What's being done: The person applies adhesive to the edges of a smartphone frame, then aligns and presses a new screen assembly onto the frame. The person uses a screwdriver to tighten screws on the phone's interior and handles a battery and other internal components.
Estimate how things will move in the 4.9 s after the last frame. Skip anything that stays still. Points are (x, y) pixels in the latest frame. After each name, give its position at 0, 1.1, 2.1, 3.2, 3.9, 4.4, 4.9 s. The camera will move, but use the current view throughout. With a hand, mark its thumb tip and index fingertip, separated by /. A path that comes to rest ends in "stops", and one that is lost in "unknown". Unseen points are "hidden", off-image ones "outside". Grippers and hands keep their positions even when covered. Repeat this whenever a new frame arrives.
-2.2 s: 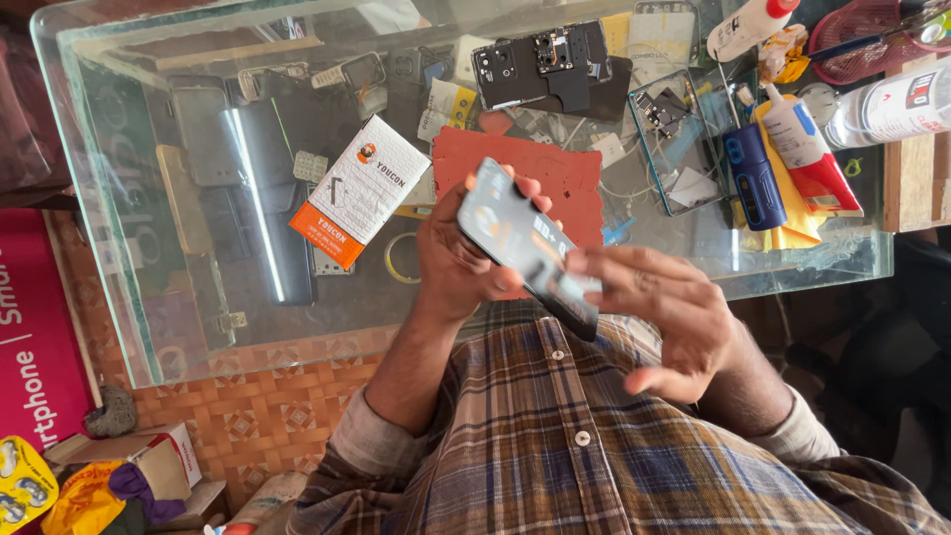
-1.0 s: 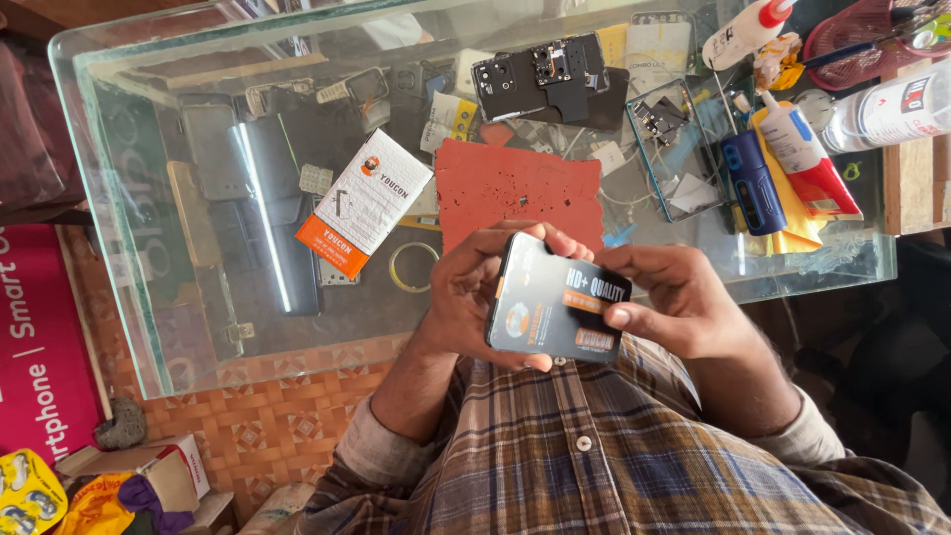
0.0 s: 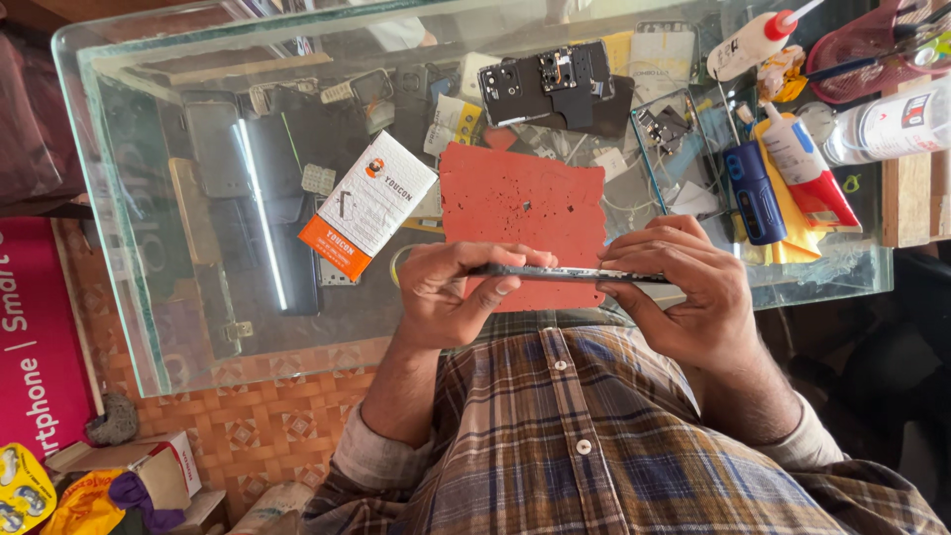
opened smartphone with new screen: (572, 275) (516, 237) (502, 254) (518, 228) (521, 233) (528, 232) (542, 230)
left hand: (518, 275)/(521, 256) (464, 251)/(464, 240) (471, 270)/(460, 248) (508, 277)/(501, 245) (511, 279)/(511, 252) (542, 270)/(533, 187) (544, 259)/(534, 207)
right hand: (603, 287)/(613, 269) (590, 271)/(609, 234) (590, 258)/(609, 237) (587, 241)/(584, 235) (576, 208)/(583, 208) (591, 235)/(596, 220) (567, 240)/(586, 200)

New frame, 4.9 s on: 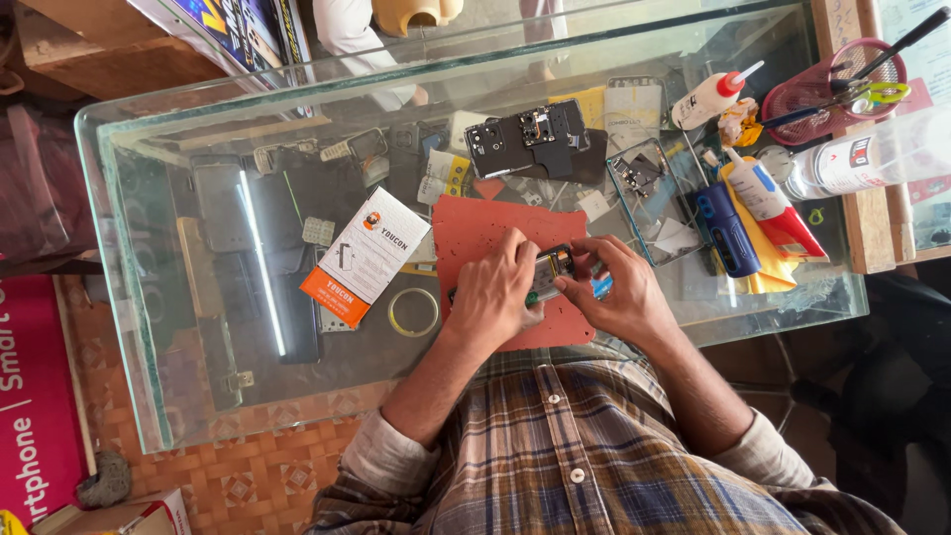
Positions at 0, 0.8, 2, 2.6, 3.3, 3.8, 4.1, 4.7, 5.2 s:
opened smartphone with new screen: (535, 275) (559, 276) (567, 287) (572, 281) (566, 280) (542, 267) (541, 267) (528, 270) (531, 275)
left hand: (539, 302)/(527, 253) (531, 284)/(535, 253) (538, 303)/(549, 275) (542, 301)/(550, 270) (549, 306)/(510, 226) (531, 310)/(510, 241) (521, 310)/(503, 236) (511, 314)/(476, 252) (506, 306)/(488, 277)
right hand: (559, 284)/(574, 246) (570, 284)/(577, 250) (553, 298)/(571, 278) (556, 292)/(575, 271) (567, 283)/(579, 261) (581, 248)/(579, 227) (567, 259)/(582, 234) (553, 249)/(556, 239) (516, 258)/(527, 241)

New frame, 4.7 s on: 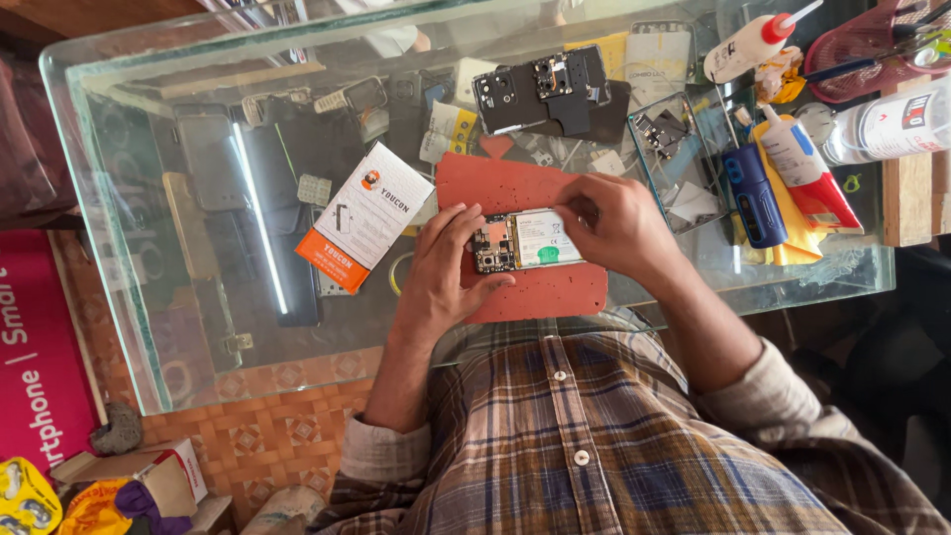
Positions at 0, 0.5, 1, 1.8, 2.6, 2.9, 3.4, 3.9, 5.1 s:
opened smartphone with new screen: (535, 238) (537, 243) (537, 245) (533, 241) (515, 234) (515, 268) (513, 276) (518, 285) (534, 292)
left hand: (515, 283)/(481, 218) (510, 275)/(492, 244) (509, 277)/(491, 246) (510, 279)/(497, 223) (505, 226)/(478, 171) (507, 237)/(493, 219) (531, 276)/(499, 238) (543, 281)/(516, 262) (529, 261)/(508, 246)
right hand: (561, 215)/(566, 205) (522, 224)/(533, 206) (518, 226)/(533, 206) (539, 225)/(542, 195) (539, 267)/(544, 260) (558, 300)/(546, 263) (567, 293)/(579, 279) (570, 276)/(583, 269) (577, 301)/(581, 304)

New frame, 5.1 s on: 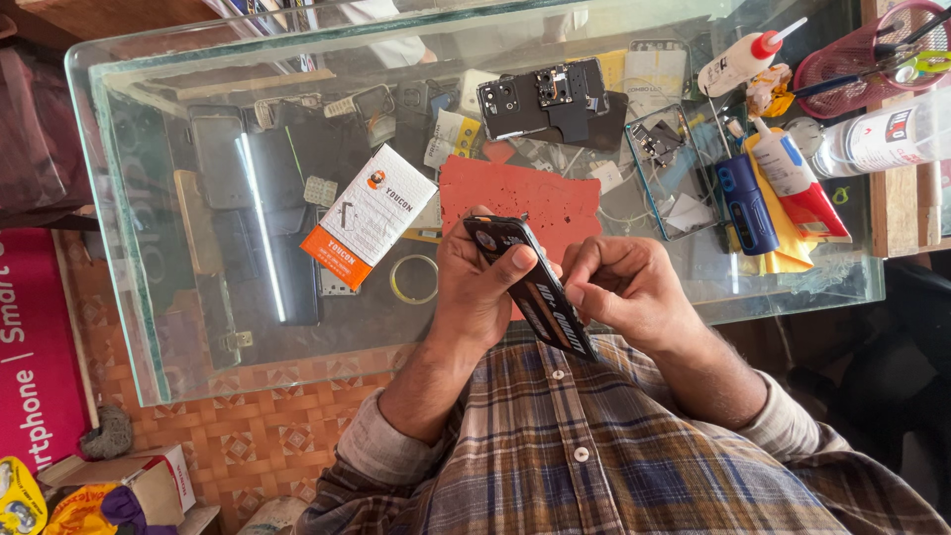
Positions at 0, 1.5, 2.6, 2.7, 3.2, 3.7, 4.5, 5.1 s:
opened smartphone with new screen: (532, 285) (534, 287) (535, 281) (536, 281) (537, 280) (537, 279) (529, 246) (548, 274)
left hand: (528, 252)/(508, 240) (533, 254)/(513, 242) (529, 240)/(516, 230) (530, 239)/(518, 229) (528, 240)/(515, 234) (530, 239)/(514, 231) (446, 220)/(496, 197) (498, 265)/(485, 220)
right hand: (574, 294)/(578, 298) (579, 294)/(584, 298) (573, 279)/(578, 288) (572, 280)/(580, 287) (573, 279)/(581, 286) (572, 278)/(581, 285) (552, 273)/(551, 250) (571, 292)/(579, 266)

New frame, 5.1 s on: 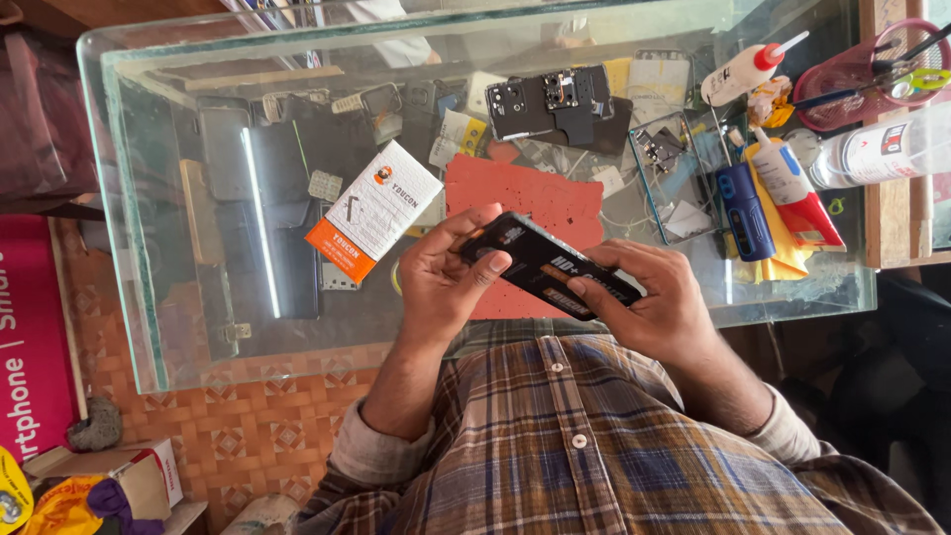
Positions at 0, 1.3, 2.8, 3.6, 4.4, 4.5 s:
opened smartphone with new screen: (551, 267) (552, 279) (546, 287) stops
left hand: (502, 259)/(490, 214) (524, 290)/(519, 266) (523, 308)/(516, 277) (534, 307)/(530, 275) (527, 307)/(524, 280) (526, 308)/(522, 283)
right hand: (574, 285)/(582, 260) (577, 292)/(585, 263) (618, 276)/(624, 262) (593, 326)/(594, 285) (632, 276)/(662, 197) (626, 280)/(647, 203)

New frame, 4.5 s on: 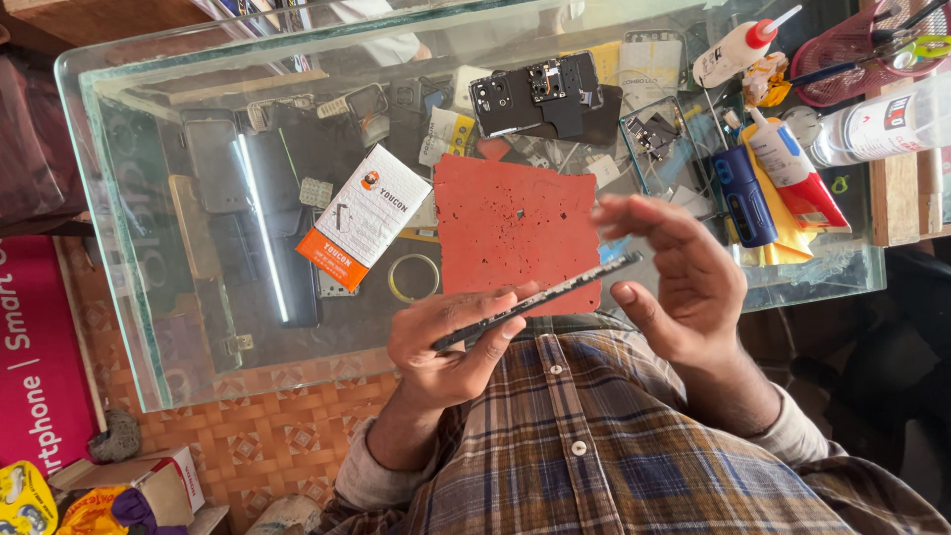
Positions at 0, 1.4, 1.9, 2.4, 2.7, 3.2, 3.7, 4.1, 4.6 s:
opened smartphone with new screen: (536, 300) (515, 292) (510, 290) (531, 265) (535, 231) stops
black motherboard cover plate: (562, 89) (562, 89) (562, 89) (562, 89) (562, 89) (562, 89) (556, 77) (613, 64) (491, 237)
left hand: (517, 319)/(511, 295) (460, 310)/(453, 266) (468, 304)/(453, 282) (511, 313)/(514, 277) (526, 285)/(525, 248) (522, 265)/(521, 244) (529, 269)/(526, 245) (512, 250)/(512, 230) (451, 246)/(456, 221)
right hand: (618, 287)/(637, 205) (591, 299)/(601, 273) (590, 288)/(614, 254) (584, 265)/(595, 254) (581, 238)/(596, 239) (604, 184)/(602, 144) (536, 88)/(587, 54) (624, 32)/(608, 23) (510, 272)/(490, 229)

